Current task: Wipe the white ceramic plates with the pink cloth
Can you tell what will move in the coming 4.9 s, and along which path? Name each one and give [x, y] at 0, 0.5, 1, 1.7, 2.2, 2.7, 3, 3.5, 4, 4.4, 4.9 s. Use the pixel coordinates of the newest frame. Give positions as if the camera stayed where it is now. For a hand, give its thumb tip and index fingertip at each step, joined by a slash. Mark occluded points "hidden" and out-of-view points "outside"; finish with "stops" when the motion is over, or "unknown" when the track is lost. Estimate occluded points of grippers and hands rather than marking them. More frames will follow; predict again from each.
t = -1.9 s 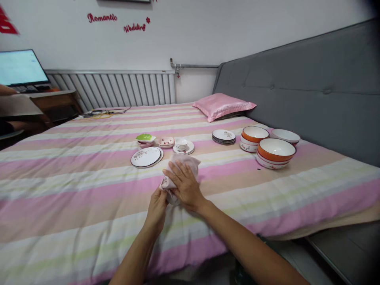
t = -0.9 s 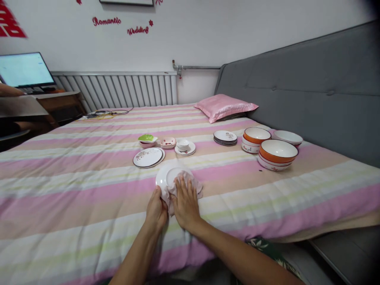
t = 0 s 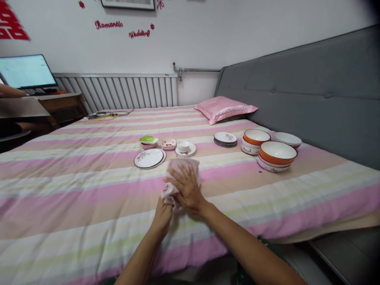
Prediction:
white floral plate with dark rim: [180, 185] [189, 188] [186, 183] [184, 184] [180, 185] [173, 182] [181, 186] [179, 191] [174, 186] [178, 188] [176, 190]
pale pink cloth: [180, 175] [191, 174] [202, 170] [180, 178] [188, 169] [193, 171] [187, 166] [174, 178] [195, 178] [188, 172] [183, 175]
left hand: [178, 192]/[177, 190] [187, 194]/[189, 196] [178, 189]/[182, 190] [180, 197]/[176, 185] [176, 189]/[171, 190] [168, 189]/[164, 187] [177, 192]/[174, 187] [172, 193]/[169, 186] [168, 188]/[161, 188] [172, 192]/[166, 189] [172, 189]/[168, 186]
right hand: [171, 192]/[164, 178] [193, 167]/[188, 161] [205, 163]/[197, 168] [168, 182]/[178, 176] [187, 167]/[188, 167] [196, 164]/[190, 167] [182, 161]/[191, 168] [168, 180]/[179, 176] [193, 170]/[190, 173] [182, 169]/[191, 176] [177, 174]/[187, 176]

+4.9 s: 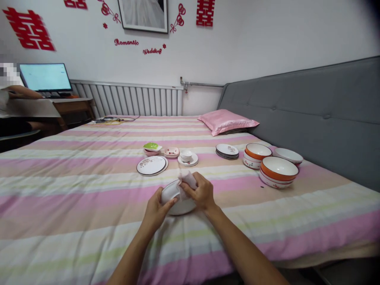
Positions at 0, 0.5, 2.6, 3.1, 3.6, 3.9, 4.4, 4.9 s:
white floral plate with dark rim: [180, 199] [174, 194] [188, 207] stops
pale pink cloth: [187, 184] [193, 190] [218, 178] [190, 207] [190, 207] [188, 203] [184, 194] [192, 194]
left hand: [176, 198]/[171, 194] [168, 194]/[164, 189] [178, 202]/[174, 195] [185, 231]/[170, 200] stops
right hand: [182, 182]/[191, 185] [192, 182]/[190, 185] [222, 172]/[223, 174] [179, 209]/[180, 196] [177, 206]/[177, 193] [174, 199]/[172, 191] [174, 189]/[172, 183] [194, 193]/[189, 189]

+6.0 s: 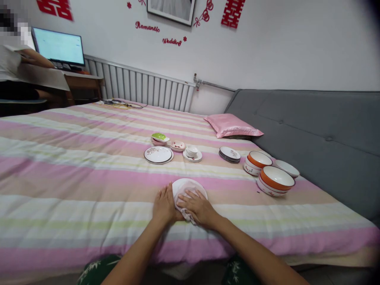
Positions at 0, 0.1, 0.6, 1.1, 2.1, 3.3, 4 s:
white floral plate with dark rim: [189, 195] [190, 196] [189, 197] [189, 196] [189, 191] [193, 191] [183, 177]
pale pink cloth: [189, 201] [187, 199] [181, 185] [199, 188] [207, 184] [215, 181] [204, 186]
left hand: [182, 216]/[171, 185] [182, 216]/[171, 184] [187, 216]/[170, 183] [187, 215]/[170, 183] [183, 184]/[174, 177] [186, 188]/[184, 183] [177, 182]/[174, 174]
right hand: [186, 211]/[176, 205] [181, 207]/[172, 201] [183, 183]/[177, 182] [200, 187]/[199, 187] [202, 178]/[202, 176] [211, 172]/[205, 173] [203, 176]/[196, 175]

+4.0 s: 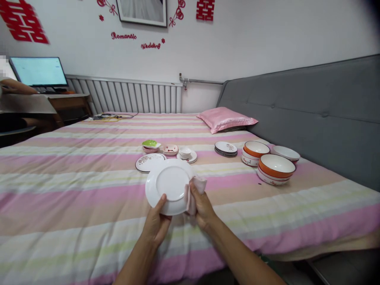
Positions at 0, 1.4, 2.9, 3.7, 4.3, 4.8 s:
white floral plate with dark rim: [170, 187] [180, 199] [173, 194] [176, 200] [160, 190] [157, 196]
pale pink cloth: [195, 192] hidden [188, 182] [172, 191] [181, 180] [163, 199]
left hand: [164, 194]/[162, 184] [173, 196]/[174, 192] [157, 194]/[168, 189] [173, 208]/[178, 194] [135, 192]/[149, 182] [134, 192]/[160, 185]

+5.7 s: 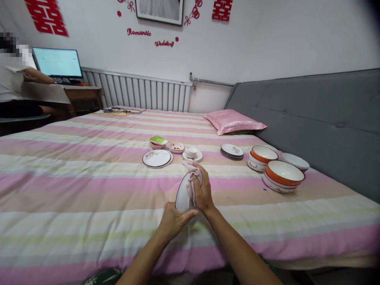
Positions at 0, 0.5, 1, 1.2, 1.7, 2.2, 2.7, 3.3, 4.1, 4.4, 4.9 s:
white floral plate with dark rim: [186, 196] [185, 189] [193, 203] [190, 203] [193, 205] [195, 201] [192, 203] stops
pale pink cloth: [194, 180] [211, 174] [210, 182] [201, 196] [193, 194] [192, 212] [209, 204] [193, 191] [194, 212] [207, 217] [222, 215]
left hand: [197, 209]/[192, 209] [175, 198]/[188, 193] [182, 214]/[194, 206] [182, 220]/[179, 190] [186, 199]/[181, 199] [178, 191]/[179, 202] [178, 192]/[180, 201] [180, 193]/[181, 201] [177, 190]/[181, 202] [181, 194]/[180, 201] [186, 207]/[179, 199]
right hand: [195, 176]/[193, 164] [217, 168]/[208, 173] [212, 174]/[208, 175] [186, 197]/[189, 187] [180, 201]/[179, 187] [182, 226]/[173, 206] [200, 215]/[196, 200] [182, 198]/[181, 184] [194, 218]/[192, 226] [205, 205]/[212, 212] [211, 197]/[217, 200]

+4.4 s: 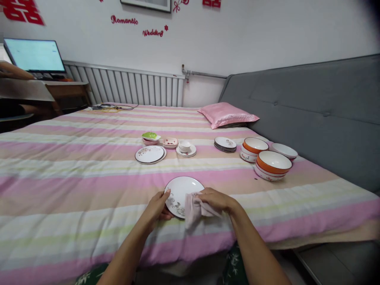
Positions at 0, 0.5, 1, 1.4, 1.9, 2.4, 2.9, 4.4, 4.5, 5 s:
white floral plate with dark rim: [185, 197] [185, 197] [184, 192] [179, 185] stops
pale pink cloth: [197, 209] [213, 206] [210, 207] [205, 205] [205, 206] stops
left hand: [172, 189]/[172, 195] [178, 201]/[172, 194] [173, 197]/[169, 187] [169, 192]/[162, 181] [170, 194]/[164, 183] stops
right hand: [196, 198]/[203, 204] [202, 190]/[209, 192] [202, 191]/[204, 191] [198, 189]/[198, 180] [198, 192]/[198, 183] stops

